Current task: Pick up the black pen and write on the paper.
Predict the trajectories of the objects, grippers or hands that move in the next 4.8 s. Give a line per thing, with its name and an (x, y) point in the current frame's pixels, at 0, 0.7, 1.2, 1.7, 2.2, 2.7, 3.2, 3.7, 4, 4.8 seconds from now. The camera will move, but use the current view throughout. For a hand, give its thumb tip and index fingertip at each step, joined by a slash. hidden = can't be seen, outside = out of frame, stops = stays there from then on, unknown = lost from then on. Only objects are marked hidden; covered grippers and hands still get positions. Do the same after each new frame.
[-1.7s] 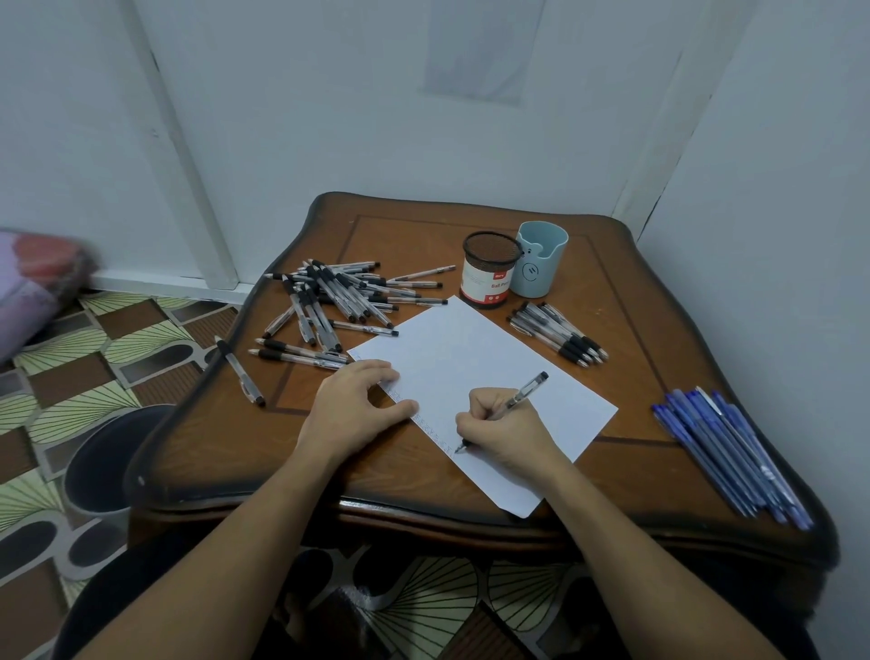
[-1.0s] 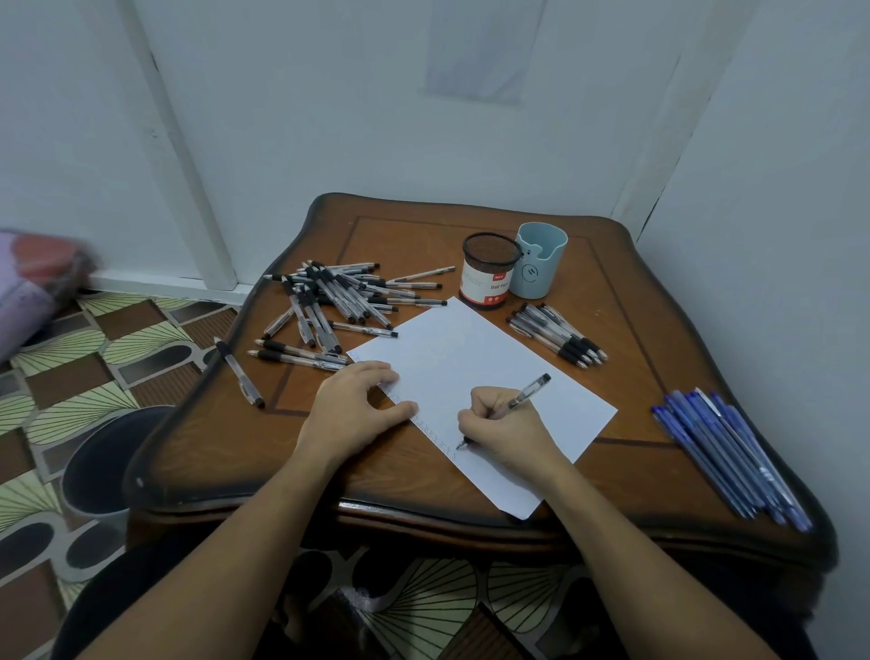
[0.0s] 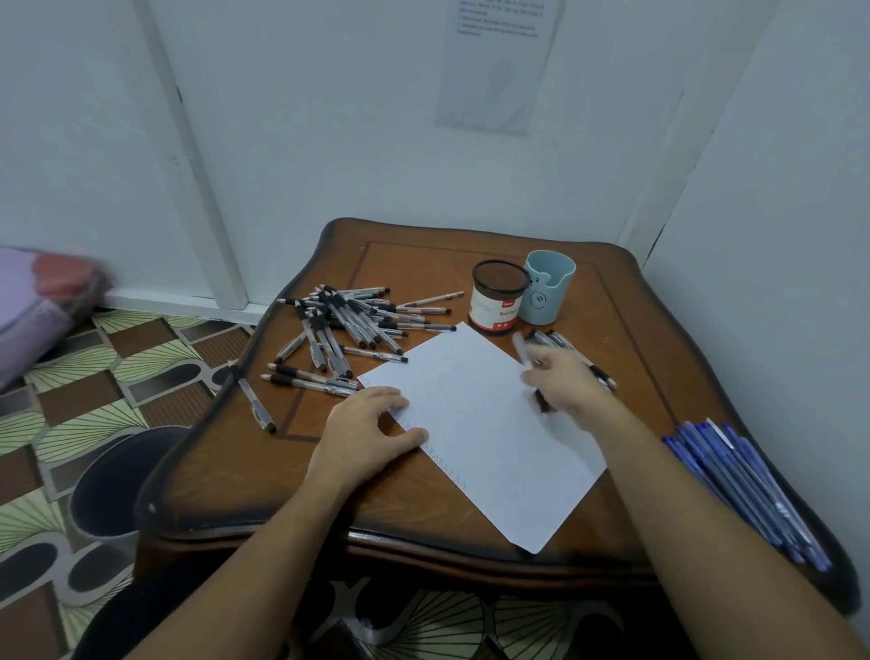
black pen with clear barrel: (374, 354) (374, 354) (399, 341) (513, 378) (515, 395) (526, 438) stops
right hand: (528, 375)/(515, 356) (469, 351)/(461, 350) (422, 334)/(419, 337) (506, 303)/(505, 318) (539, 371)/(503, 390) (462, 433)/(487, 460) (472, 459)/(506, 471) (477, 454)/(509, 468) stops

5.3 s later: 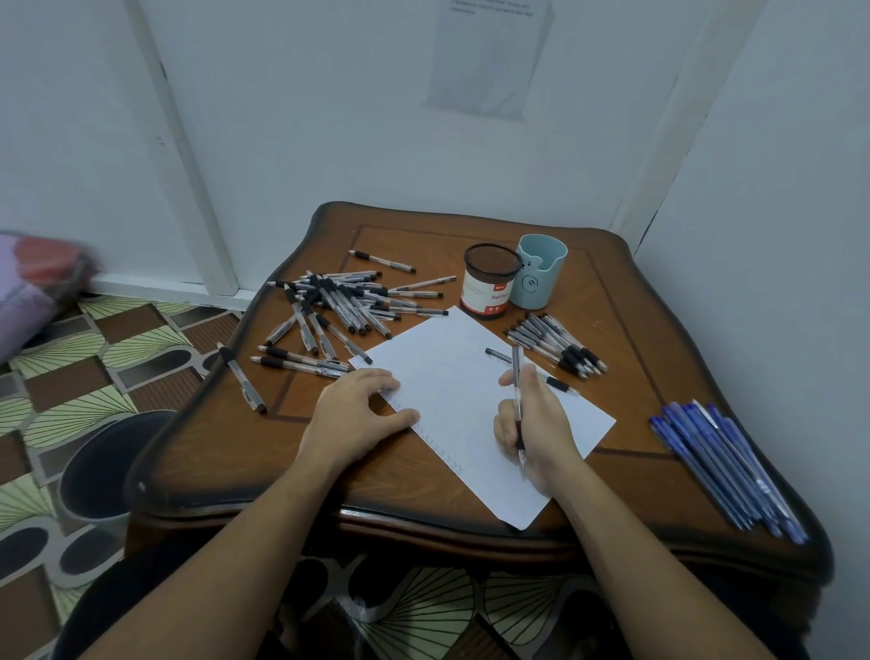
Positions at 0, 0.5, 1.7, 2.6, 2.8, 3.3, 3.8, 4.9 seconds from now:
black pen with clear barrel: (518, 406) (523, 353) stops
black pen with clear barrel: hidden hidden (375, 319) (529, 373) (506, 389) (521, 428) stops
right hand: (522, 362)/(493, 387) (517, 346)/(510, 341) (380, 325)/(381, 332) (556, 325)/(508, 354) (509, 372)/(488, 385) (462, 433)/(487, 443) (469, 444)/(499, 456) (476, 442)/(502, 452)

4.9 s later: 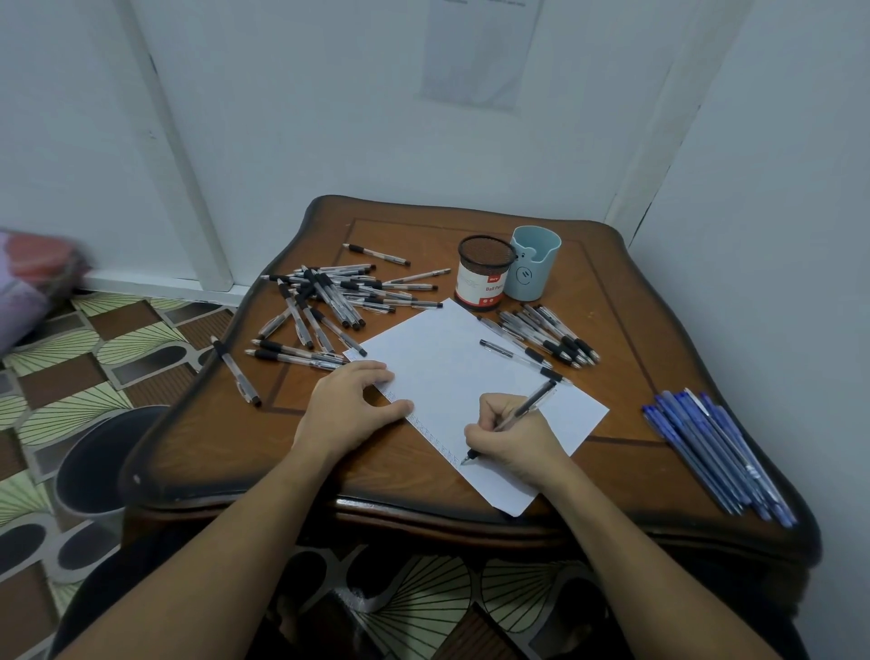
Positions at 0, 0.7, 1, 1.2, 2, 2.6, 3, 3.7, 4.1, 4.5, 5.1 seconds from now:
black pen with clear barrel: (510, 419) (513, 419) (551, 396) (519, 399) (551, 318) hidden hidden hidden hidden hidden hidden
black pen with clear barrel: (412, 303) (412, 303) (412, 303) (412, 303) (412, 303) (412, 303) (417, 297) (534, 350) (519, 378) (494, 400) (489, 409)
white sheet of paper: (476, 397) (476, 397) (476, 397) (476, 397) (476, 397) (476, 397) (476, 397) (461, 381) stops
left hand: (412, 397)/(394, 369) (412, 397)/(393, 369) (413, 397)/(394, 369) (413, 396)/(394, 368) (413, 395)/(393, 366) (413, 394)/(392, 365) (411, 394)/(393, 363) (392, 380)/(389, 361) (405, 386)/(386, 354) stops
right hand: (470, 432)/(496, 441) (471, 430)/(499, 439) (495, 392)/(513, 411) (516, 357)/(483, 373) (551, 317)/(546, 299) (438, 307)/(435, 290) (430, 297)/(432, 294) (544, 299)/(513, 311) (480, 357)/(484, 378) (439, 399)/(468, 425) (448, 420)/(481, 432)

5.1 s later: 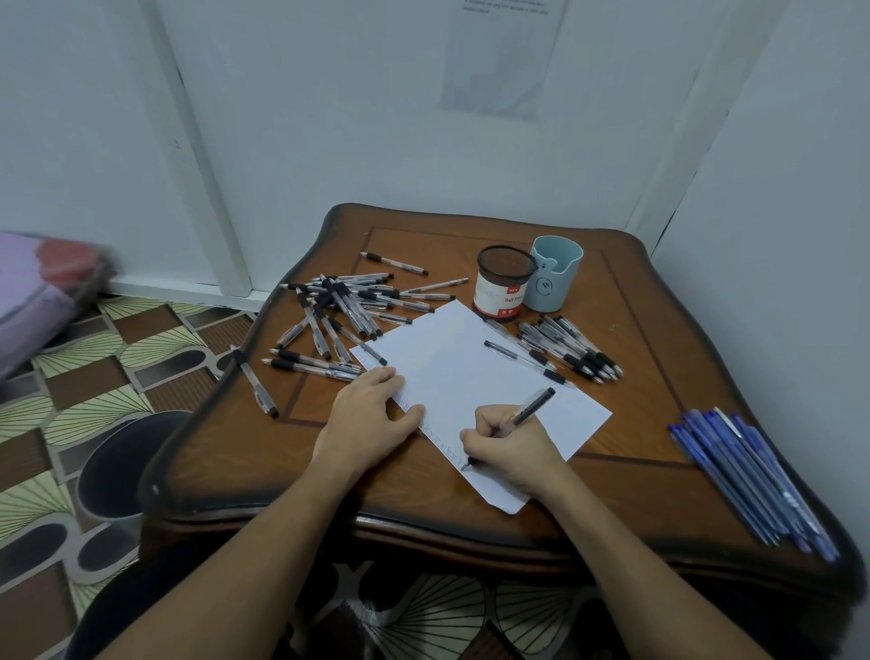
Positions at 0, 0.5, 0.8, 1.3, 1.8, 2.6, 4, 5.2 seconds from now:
black pen with clear barrel: (510, 426) (512, 425) (511, 426) (513, 424) (536, 411) (523, 380) hidden hidden
black pen with clear barrel: hidden hidden hidden hidden hidden hidden (451, 293) (521, 428)
right hand: (466, 436)/(501, 449) (467, 434)/(499, 448) (469, 434)/(501, 449) (471, 433)/(503, 447) (487, 406)/(501, 431) (509, 358)/(499, 359) (482, 261)/(482, 264) (467, 418)/(480, 433)

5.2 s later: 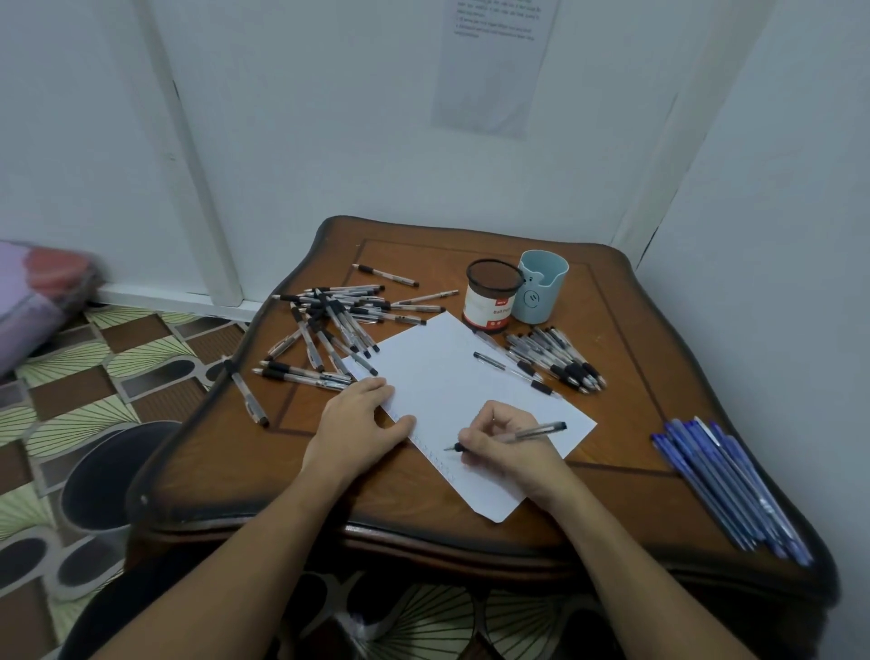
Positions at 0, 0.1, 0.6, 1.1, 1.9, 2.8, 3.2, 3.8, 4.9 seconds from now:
black pen with clear barrel: (507, 437) (512, 439) (503, 440) (507, 439) (507, 439) (513, 429) (512, 417) (557, 342) hidden
right hand: (455, 428)/(467, 442) (451, 437)/(478, 452) (463, 452)/(492, 463) (465, 446)/(497, 459) (468, 451)/(497, 462) (509, 378)/(479, 391) (502, 378)/(478, 387) (553, 343)/(556, 344) (504, 276)/(498, 275)

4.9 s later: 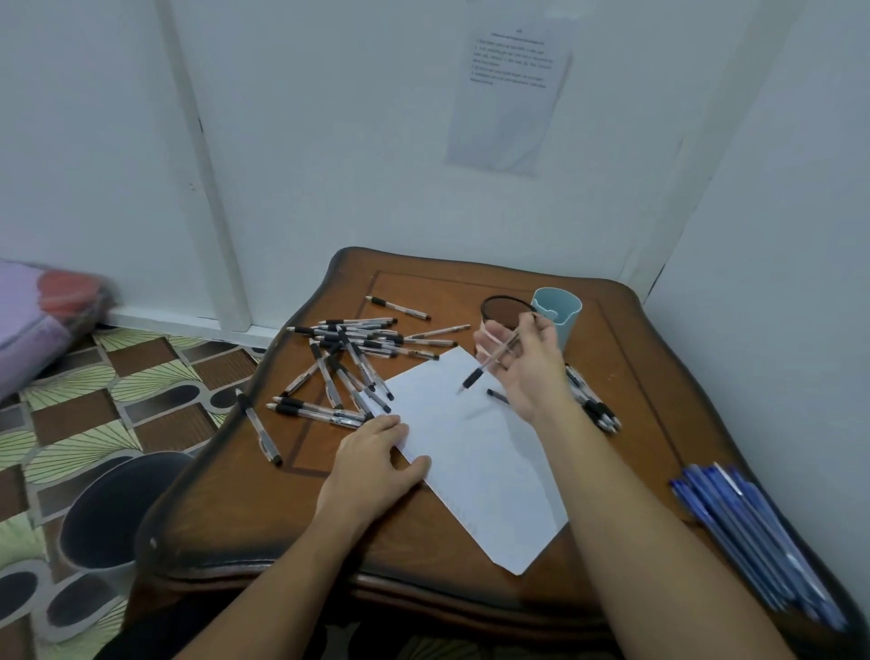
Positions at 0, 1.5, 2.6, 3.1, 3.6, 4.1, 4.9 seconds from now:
black pen with clear barrel: (495, 355) (531, 490) (530, 490) (531, 491) (536, 484) (534, 477) (566, 378)
right hand: (522, 317)/(515, 316) (481, 496)/(512, 514) (488, 500)/(519, 512) (490, 500)/(524, 511) (493, 486)/(524, 503) (524, 434)/(505, 451) (569, 373)/(561, 350)

